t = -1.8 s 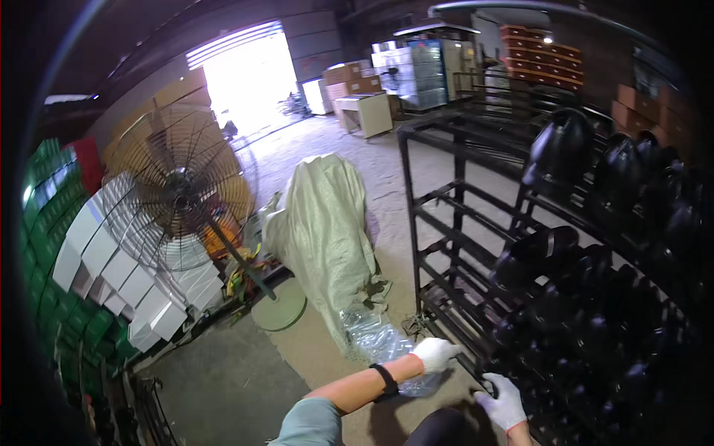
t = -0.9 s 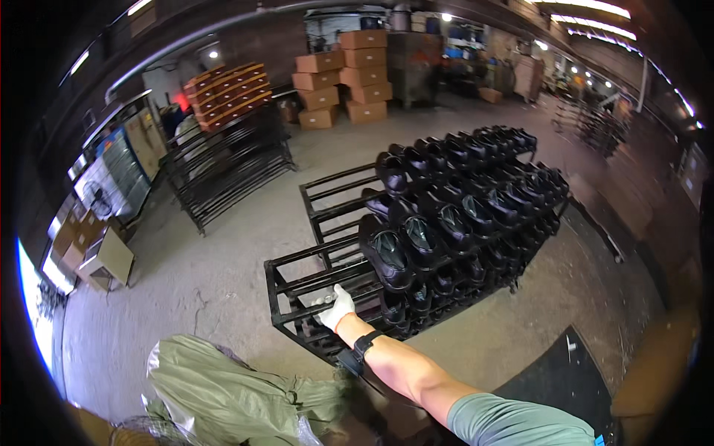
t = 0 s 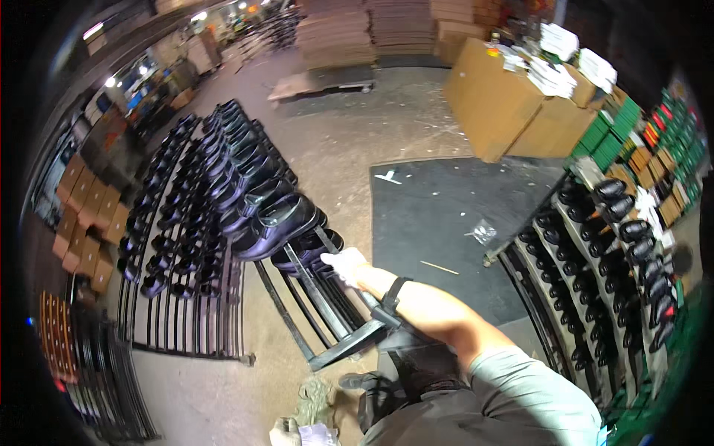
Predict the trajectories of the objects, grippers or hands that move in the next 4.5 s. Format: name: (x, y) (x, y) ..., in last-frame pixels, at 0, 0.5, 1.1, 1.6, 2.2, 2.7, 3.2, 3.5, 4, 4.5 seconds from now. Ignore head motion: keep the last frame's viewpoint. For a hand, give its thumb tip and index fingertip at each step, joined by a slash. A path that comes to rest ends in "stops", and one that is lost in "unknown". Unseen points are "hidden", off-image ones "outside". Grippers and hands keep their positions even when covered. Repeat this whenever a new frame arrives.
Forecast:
black wheeled rack of shoes: (284, 229) (360, 228) (436, 238) (464, 234) (413, 171) stops
long strip of clear air pillows: (317, 436) (325, 410) (350, 352) (314, 300) (257, 265) (186, 291) (133, 275) (141, 300) (144, 297) (144, 268)
clear air pillow: hidden hidden hidden hidden hidden hidden (139, 204) (123, 256) (124, 249) (119, 248)
left hand: (297, 430)/(288, 428) (310, 382)/(307, 382) (353, 307)/(349, 310) (325, 265)/(323, 267) (254, 237)/(245, 237) (198, 254)/(197, 254) (117, 269)/(119, 272) (128, 251)/(126, 253) (132, 244)/(132, 250) (145, 214)/(142, 217)
right hand: (321, 256)/(330, 269) (453, 238)/(466, 243) (586, 320)/(594, 318) (549, 387)/(561, 392) (293, 254)/(297, 225) (180, 221)/(177, 221) (135, 192)/(134, 195) (117, 247)/(117, 251) (120, 246)/(109, 246) (145, 197)/(143, 200)

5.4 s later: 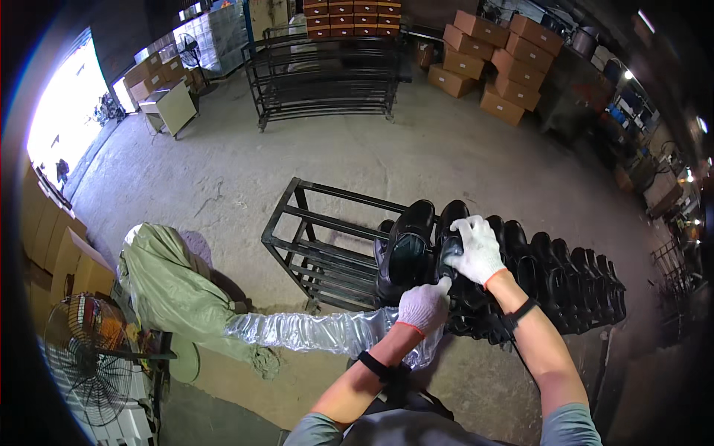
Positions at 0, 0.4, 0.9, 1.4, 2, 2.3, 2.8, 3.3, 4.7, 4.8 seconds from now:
long strip of clear air pillows: (329, 332) (369, 346) (435, 358) (392, 358) (369, 338) (398, 353) (457, 381) (428, 352) (469, 353) (463, 355)
clear air pillow: hidden hidden hidden (553, 325) (488, 261) (500, 264) stops
clear air pillow: hidden hidden hidden hidden hidden hidden (579, 315) (522, 270) (533, 265) (533, 265)
left hand: (447, 298)/(441, 289) (484, 314)/(476, 284) (486, 305)/(475, 315) (461, 306)/(453, 309) (482, 304)/(475, 298) (490, 316)/(488, 288) (509, 316)/(502, 319) (518, 304)/(511, 301) (552, 313)/(546, 308) (548, 314)/(542, 311)
right hand: (457, 248)/(456, 229) (466, 344)/(470, 302) (543, 323)/(533, 313) (566, 311)/(557, 309) (488, 264)/(491, 244) (504, 325)/(506, 288) (593, 310)/(588, 304) (522, 263)/(522, 255) (556, 275)/(554, 270) (551, 279)/(556, 261)

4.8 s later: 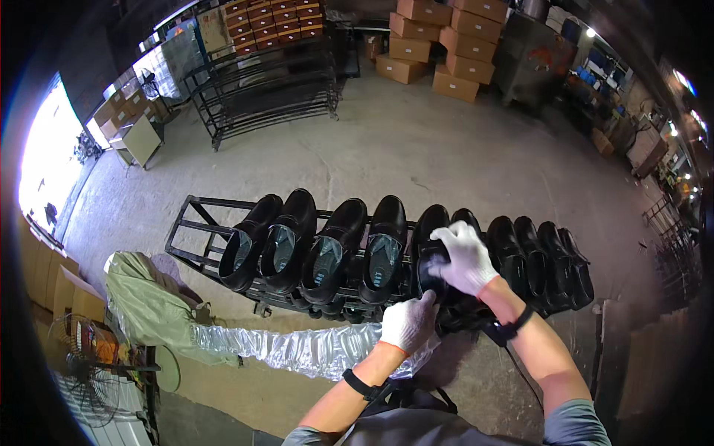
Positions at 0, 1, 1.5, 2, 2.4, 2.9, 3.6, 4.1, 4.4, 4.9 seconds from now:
long strip of clear air pillows: (312, 349) (378, 376) (358, 352) (443, 371) (446, 383) (396, 354) (463, 372) (448, 377) (415, 350) (440, 356)
clear air pillow: hidden (543, 295) (468, 262) (484, 260) stops
clear air pillow: hidden hidden hidden hidden hidden (504, 273) (516, 265) stops
clear air pillow: hidden hidden hidden hidden hidden hidden hidden (585, 293) (528, 268) (539, 263)
left hand: (437, 306)/(428, 302) (462, 320)/(454, 306) (470, 304)/(463, 301) (526, 347)/(509, 299) (524, 350)/(516, 346) (511, 307)/(504, 300) (551, 342)/(540, 304) (535, 316)/(528, 304) (532, 302)/(526, 296) (533, 311)/(525, 292)
right hand: (437, 261)/(437, 238) (568, 287)/(555, 277) (469, 262)/(472, 245) (530, 351)/(528, 317) (547, 343)/(542, 338) (512, 257)/(508, 257) (547, 332)/(547, 314) (606, 288)/(597, 285) (539, 254)/(535, 248) (543, 280)/(553, 247)

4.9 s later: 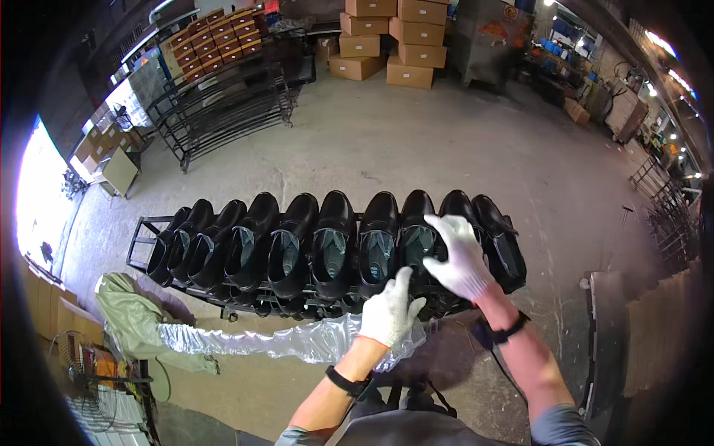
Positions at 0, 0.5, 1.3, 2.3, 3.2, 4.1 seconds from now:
long strip of clear air pillows: (296, 340) (359, 378) (335, 333) (381, 361) (377, 348) (372, 334)
clear air pillow: hidden hidden hidden (538, 270) (502, 239) (502, 239)
left hand: (421, 298)/(406, 275) (490, 353)/(481, 345) (474, 287)/(467, 284) (510, 300)/(506, 282) (504, 344)/(506, 310) (464, 325)/(464, 319)
right hand: (428, 259)/(430, 218) (508, 337)/(501, 322) (473, 239)/(469, 219) (560, 260)/(555, 259) (512, 330)/(513, 314) (480, 296)/(478, 291)

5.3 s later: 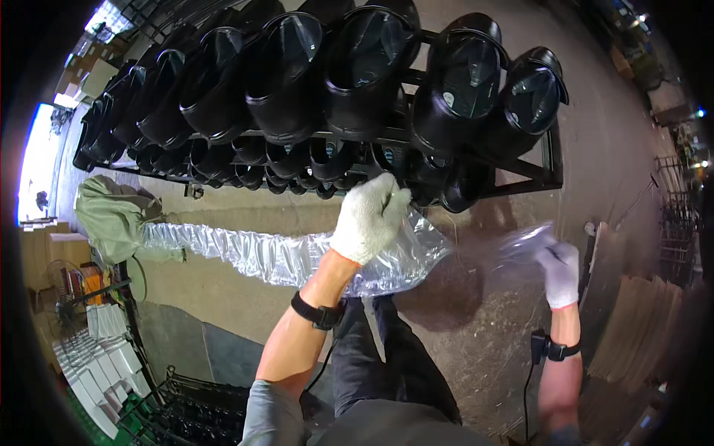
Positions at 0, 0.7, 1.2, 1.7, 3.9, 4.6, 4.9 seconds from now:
long strip of clear air pillows: (290, 254) (269, 231) (263, 239) (251, 232) (211, 228) (196, 219) (192, 215)
left hand: (412, 204)/(408, 204) (429, 205)/(427, 195) (401, 250)/(395, 229) (386, 189)/(380, 176) (337, 194)/(326, 162) (281, 180)/(279, 168) (294, 187)/(295, 179)
right hand: (537, 250)/(531, 242) (434, 154)/(442, 145) (455, 231)/(449, 211) (451, 173)/(444, 158) (347, 173)/(343, 136) (357, 168)/(359, 155) (303, 139)/(306, 127)

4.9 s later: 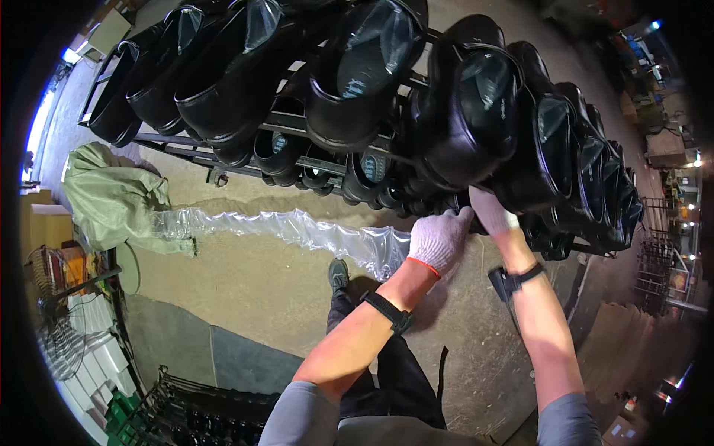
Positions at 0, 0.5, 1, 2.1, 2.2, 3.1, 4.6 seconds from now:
long strip of clear air pillows: (296, 229) (312, 236) (293, 264) (263, 240) (263, 255) (224, 221) (183, 207)
left hand: (461, 228)/(461, 220) (478, 257)/(470, 211) (419, 206)/(413, 198) (414, 268)/(410, 223) (385, 278)/(380, 260) (370, 209)/(372, 202) (296, 180)/(296, 176)
right hand: (465, 178)/(466, 165) (472, 263)/(482, 227) (547, 269)/(540, 252) (439, 260)/(438, 236) (443, 265)/(440, 252) (397, 160)/(404, 147) (331, 129)/(344, 118)

